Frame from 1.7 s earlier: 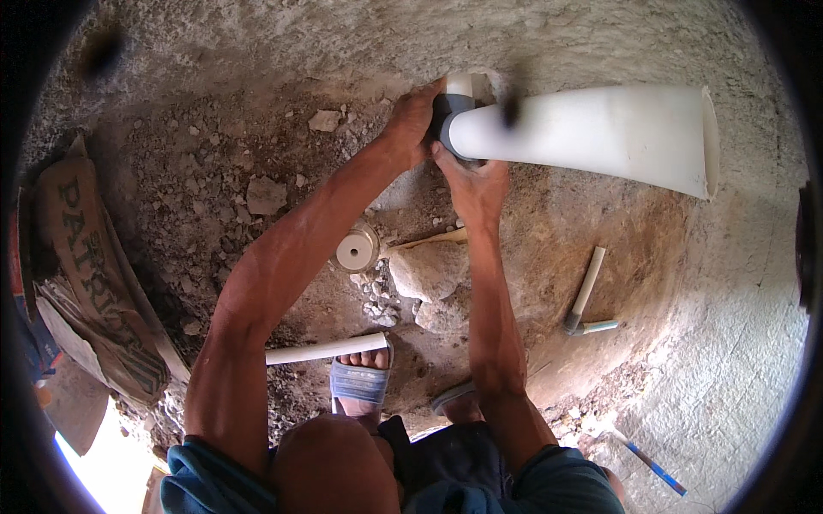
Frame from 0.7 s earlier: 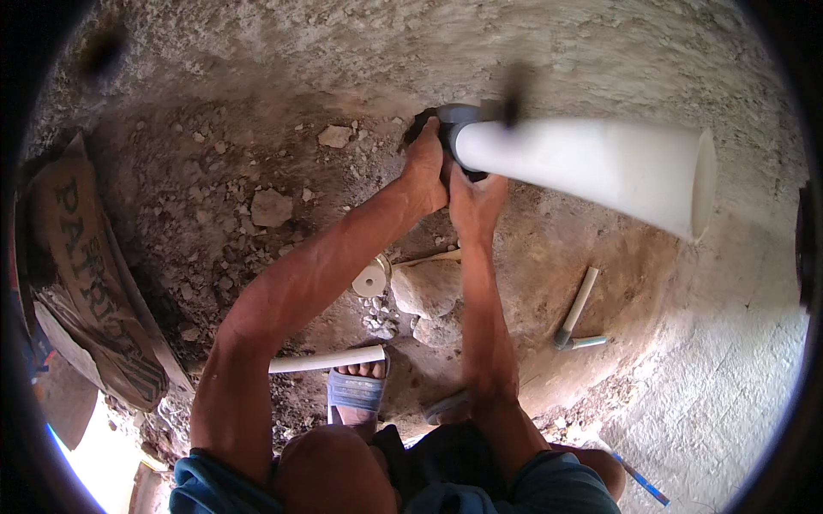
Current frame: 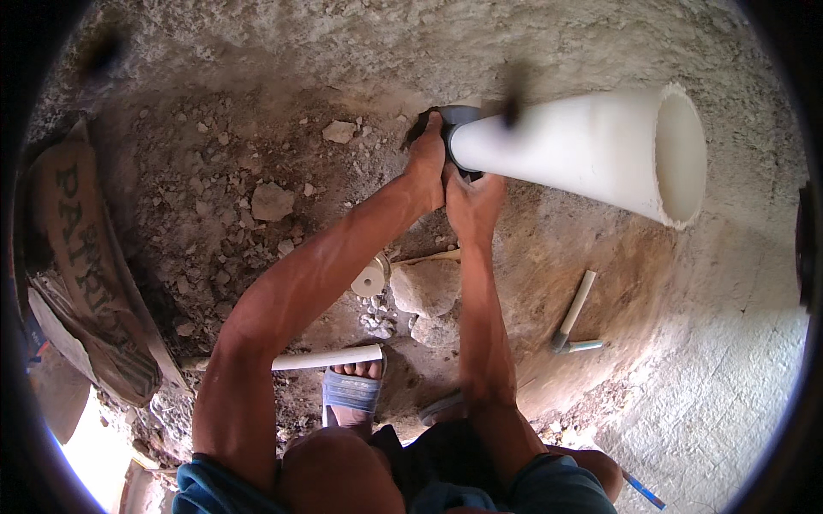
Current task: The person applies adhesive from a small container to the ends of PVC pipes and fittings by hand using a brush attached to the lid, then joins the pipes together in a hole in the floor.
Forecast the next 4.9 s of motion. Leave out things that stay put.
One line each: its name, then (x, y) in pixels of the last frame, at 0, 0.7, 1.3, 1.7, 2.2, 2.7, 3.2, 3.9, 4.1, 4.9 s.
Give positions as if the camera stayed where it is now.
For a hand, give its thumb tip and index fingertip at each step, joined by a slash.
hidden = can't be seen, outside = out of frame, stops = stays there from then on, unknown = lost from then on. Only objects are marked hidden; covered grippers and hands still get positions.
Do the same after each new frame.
large white PVC pipe with gray fitting: (566, 148) (565, 131) (571, 130) (574, 127) (583, 125) (572, 115) (572, 138) (491, 97) (489, 83) (443, 70)
left hand: (437, 115)/(468, 126) (436, 108)/(461, 118) (440, 114)/(464, 123) (443, 117)/(465, 120) (439, 139)/(459, 134) (567, 177)/(498, 85) (562, 168)/(534, 107) (500, 164)/(485, 99) (498, 174)/(485, 124) (466, 159)/(476, 125)
right hand: (448, 162)/(468, 143) (443, 156)/(482, 138) (441, 150)/(484, 138) (442, 155)/(483, 139) (435, 147)/(465, 138) (418, 179)/(451, 165) (471, 177)/(491, 150) (496, 161)/(524, 137) (561, 205)/(551, 186) (548, 153)/(517, 134)

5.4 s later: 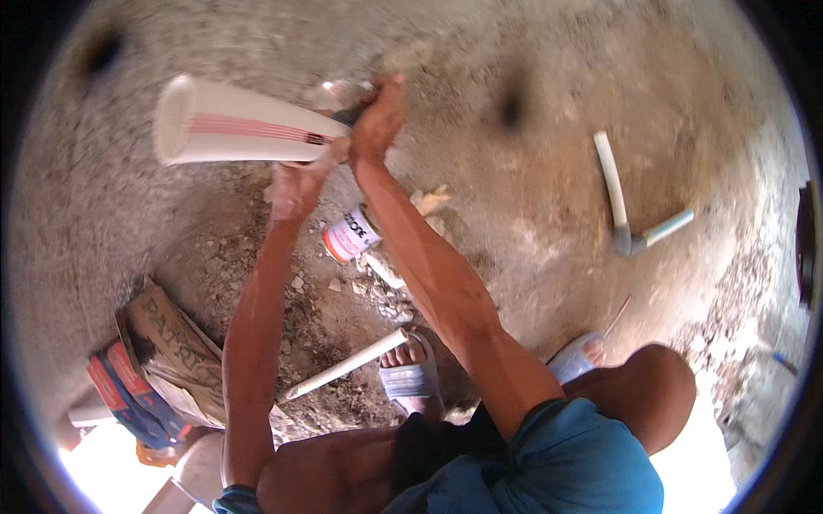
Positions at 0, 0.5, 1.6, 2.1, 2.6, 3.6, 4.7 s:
large white PVC pipe with gray fitting: (251, 126) (295, 90) (288, 88) (324, 81) (271, 110) (271, 110) (276, 94)
short white PVC pipe with blue stripe: (669, 226) (669, 226) (669, 226) (669, 226) (669, 226) (669, 226) (648, 230)
left hand: (343, 139)/(332, 123) (373, 125)/(318, 111) (371, 131)/(334, 97) (358, 166)/(338, 135) (285, 214)/(288, 193) (255, 220)/(232, 167) (328, 123)/(269, 101)
right hand: (389, 81)/(370, 87) (241, 155)/(261, 5) (243, 140)/(270, 46) (369, 155)/(367, 124) (400, 227)/(412, 193) (461, 241)/(466, 223) (604, 188)/(597, 154)

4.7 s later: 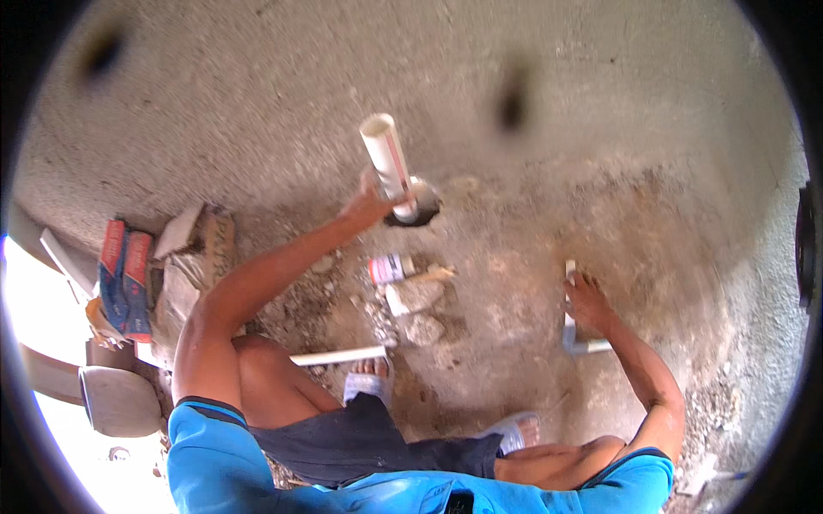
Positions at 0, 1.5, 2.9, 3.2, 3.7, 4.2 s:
thin PVC pipe with gray elbows: (570, 306) (489, 251) (475, 246) (470, 227) (478, 219) (471, 199)
short white PVC pipe with blue stripe: (598, 346) (468, 261) (439, 242) (441, 226) (433, 225) (424, 216)
left hand: (409, 195)/(380, 170) (416, 170)/(389, 154) (391, 156)/(368, 144) (407, 161)/(379, 141) (401, 174)/(382, 159) (405, 174)/(384, 161)
right hand: (566, 308)/(567, 282) (496, 271)/(514, 259) (477, 264)/(487, 246) (470, 244)/(484, 231) (477, 224)/(486, 222) (475, 192)/(478, 199)

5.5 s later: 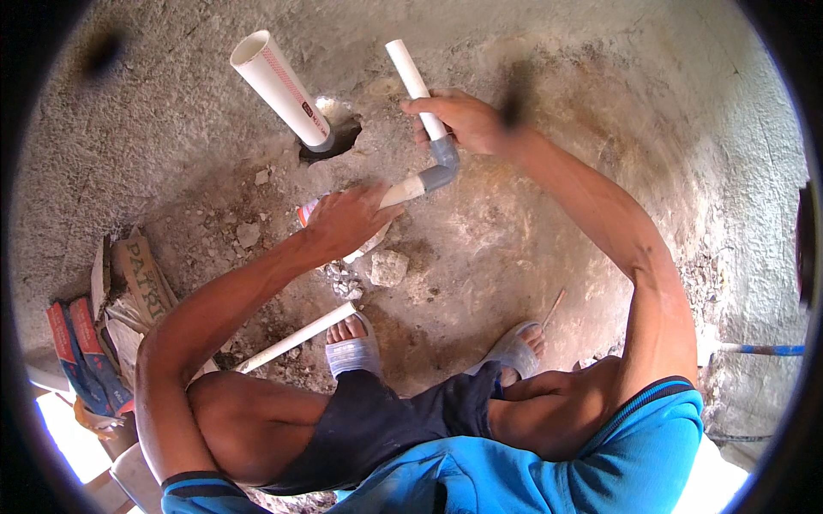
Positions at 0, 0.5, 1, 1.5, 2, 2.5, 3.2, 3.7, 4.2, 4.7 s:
thin PVC pipe with gray elbows: (423, 108) (522, 75) (390, 233) (420, 237) (397, 233) (334, 282) (349, 273) (387, 189) (372, 310) (396, 215)
short white PVC pipe with blue stripe: (392, 195) (404, 131) (294, 198) (308, 264) (285, 233) (237, 250) (238, 229) (264, 225) (251, 250) (269, 204)
left hand: (398, 213)/(384, 189) (331, 131)/(333, 110) (278, 178)/(298, 215) (271, 191)/(287, 212) (241, 168)/(262, 194) (197, 231)/(213, 253) (178, 228)/(209, 231) (295, 181)/(305, 212) (207, 246)/(245, 277) (271, 174)/(292, 199)
right hand: (404, 105)/(411, 116) (495, 39)/(508, 75) (409, 258)/(409, 216) (434, 315)/(414, 306) (422, 262)/(413, 260) (358, 333)/(367, 319) (411, 320)/(393, 309) (372, 233)/(368, 221) (445, 353)/(428, 343) (404, 254)/(400, 247)

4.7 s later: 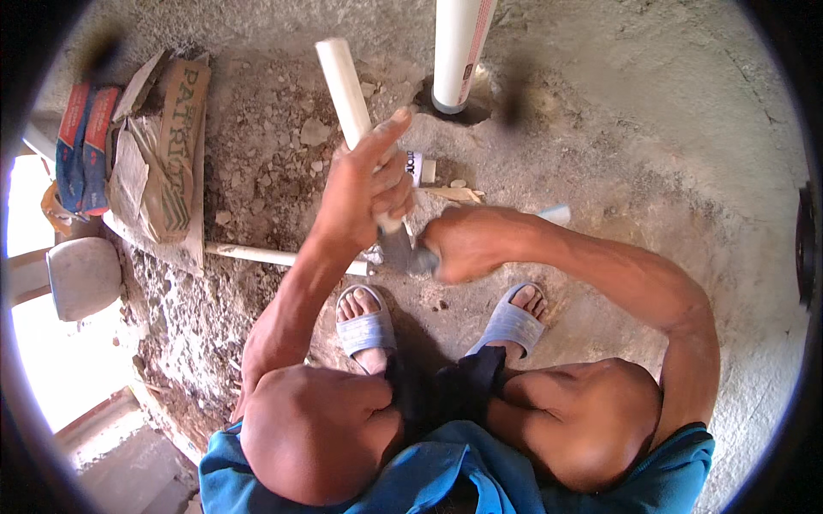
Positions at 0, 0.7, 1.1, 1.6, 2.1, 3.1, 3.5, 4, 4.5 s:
thin PVC pipe with gray elbows: (476, 242) (490, 245) (549, 153) (580, 207) (559, 223) (539, 244) (564, 219) (570, 158) (565, 162)
short white PVC pipe with blue stripe: (360, 135) (316, 127) (407, 194) (472, 109) (469, 87) (480, 82) (479, 78) (470, 73) (469, 71)
left hand: (388, 113)/(393, 156) (361, 133)/(354, 147) (416, 200)/(419, 193) (475, 111)/(473, 109) (466, 88)/(461, 87) (455, 69)/(464, 75) (462, 75)/(474, 82) (462, 75)/(473, 79) (456, 71)/(471, 79)
right hand: (450, 270)/(449, 257) (468, 268)/(457, 253) (501, 173)/(523, 159) (542, 225)/(561, 219) (527, 246)/(543, 230) (514, 277)/(532, 246) (539, 250)/(561, 230) (540, 180)/(557, 169) (544, 190)/(553, 168)

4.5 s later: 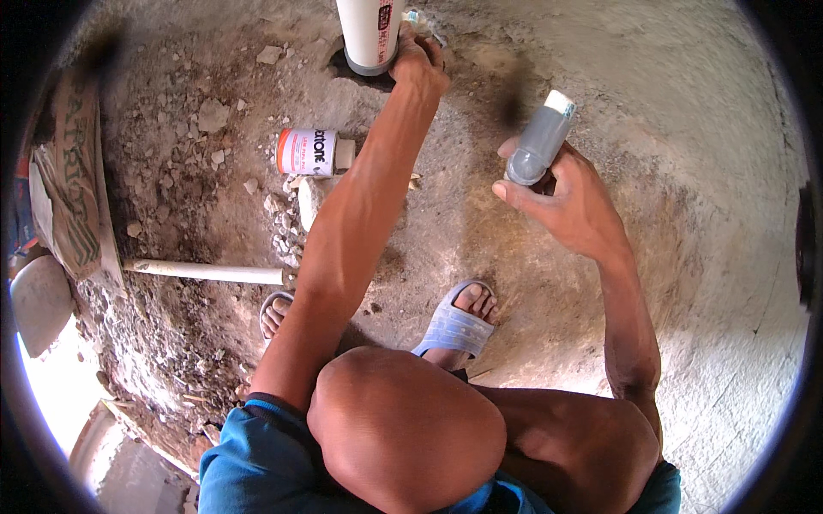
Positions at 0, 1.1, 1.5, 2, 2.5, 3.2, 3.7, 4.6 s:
large white PVC pipe with gray fitting: (370, 28) (370, 28) (370, 28) (370, 38) (358, 55) (373, 33) (375, 56) (374, 12)
thin PVC pipe with gray elbows: (534, 152) (487, 70) (423, 63) (403, 39) (400, 50) (410, 31) (423, 49) (423, 47)
left hand: (396, 25)/(414, 34) (382, 86)/(392, 77) (418, 47)/outside (397, 30)/outside (370, 15)/outside (392, 30)/(375, 5) (425, 33)/outside (391, 43)/(377, 9)
right hand: (502, 190)/(515, 156) (463, 96)/(475, 68) (399, 93)/(427, 74) (394, 63)/(413, 54) (382, 48)/(391, 49) (399, 56)/(417, 44) (401, 63)/(433, 46) (399, 62)/(421, 63)

